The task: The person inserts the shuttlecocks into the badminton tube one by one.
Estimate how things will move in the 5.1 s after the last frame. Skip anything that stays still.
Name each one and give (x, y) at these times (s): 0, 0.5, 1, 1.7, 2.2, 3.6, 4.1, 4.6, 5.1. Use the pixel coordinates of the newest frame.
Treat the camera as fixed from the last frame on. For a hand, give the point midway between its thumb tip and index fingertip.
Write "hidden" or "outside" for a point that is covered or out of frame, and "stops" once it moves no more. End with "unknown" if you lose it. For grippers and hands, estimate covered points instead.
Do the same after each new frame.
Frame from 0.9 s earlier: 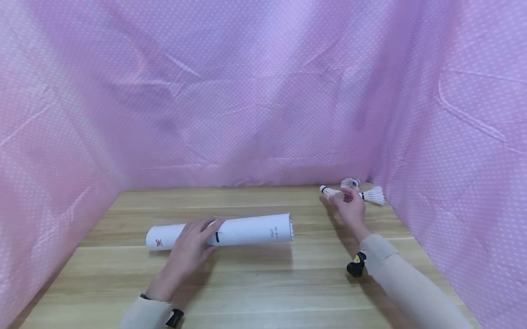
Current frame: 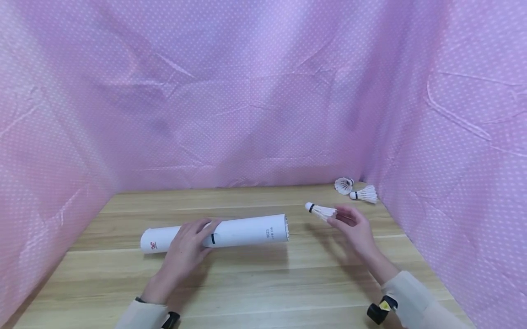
white feather shuttlecock: (321, 212) (319, 227) (309, 232) (300, 232) (299, 231) stops
right hand: (332, 215) (332, 229) (324, 234) (306, 230) (303, 231) (302, 235) (301, 233) (298, 233) (296, 234)

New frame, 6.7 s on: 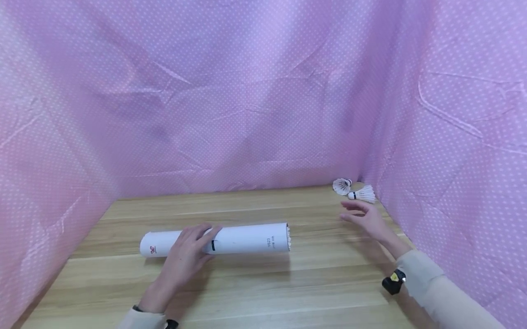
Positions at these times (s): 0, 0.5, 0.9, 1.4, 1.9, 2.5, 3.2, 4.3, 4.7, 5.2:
white feather shuttlecock: (362, 195) (363, 194) (363, 195) (361, 195) (361, 196) (360, 200) (356, 206) (327, 221) (310, 229) (298, 233)
right hand: (343, 210) (366, 196) (367, 196) (367, 198) (365, 197) (366, 200) (361, 206) (336, 218) (318, 226) (301, 229)

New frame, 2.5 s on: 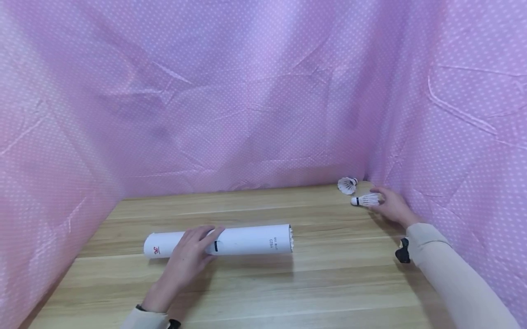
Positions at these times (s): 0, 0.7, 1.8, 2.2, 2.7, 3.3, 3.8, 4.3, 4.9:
white feather shuttlecock: (366, 200) (362, 207) (332, 223) (314, 233) (302, 237) (296, 235) (298, 236) stops
right hand: (372, 200) (367, 206) (341, 220) (323, 228) (305, 232) (302, 230) (306, 233) (302, 234) (295, 235)

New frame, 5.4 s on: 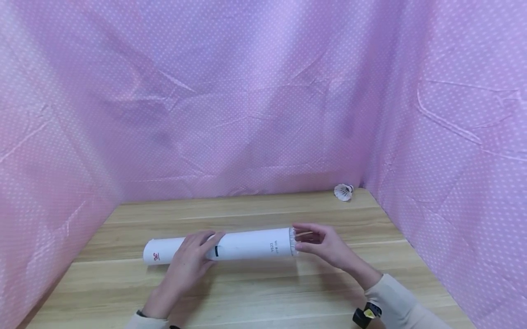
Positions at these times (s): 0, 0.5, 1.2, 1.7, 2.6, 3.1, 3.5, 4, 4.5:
right hand: (294, 239) (291, 240) (292, 241) (292, 240) (292, 240) (293, 242) (302, 233) (327, 216) (342, 201)

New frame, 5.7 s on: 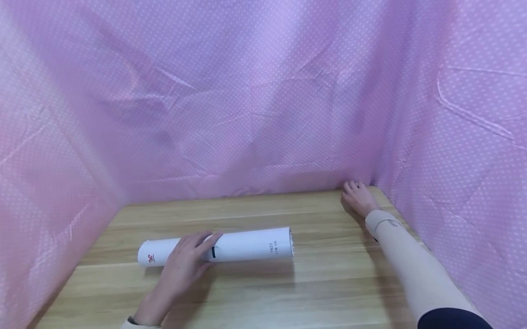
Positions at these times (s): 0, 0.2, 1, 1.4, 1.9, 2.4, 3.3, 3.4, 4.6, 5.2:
white feather shuttlecock: hidden hidden (351, 202) (343, 210) (336, 223) (314, 245) (301, 247) (300, 247) (296, 250) (299, 251)
right hand: (351, 196) (355, 194) (350, 201) (351, 208) (350, 223) (328, 243) (304, 245) (304, 245) (302, 247) (302, 251)

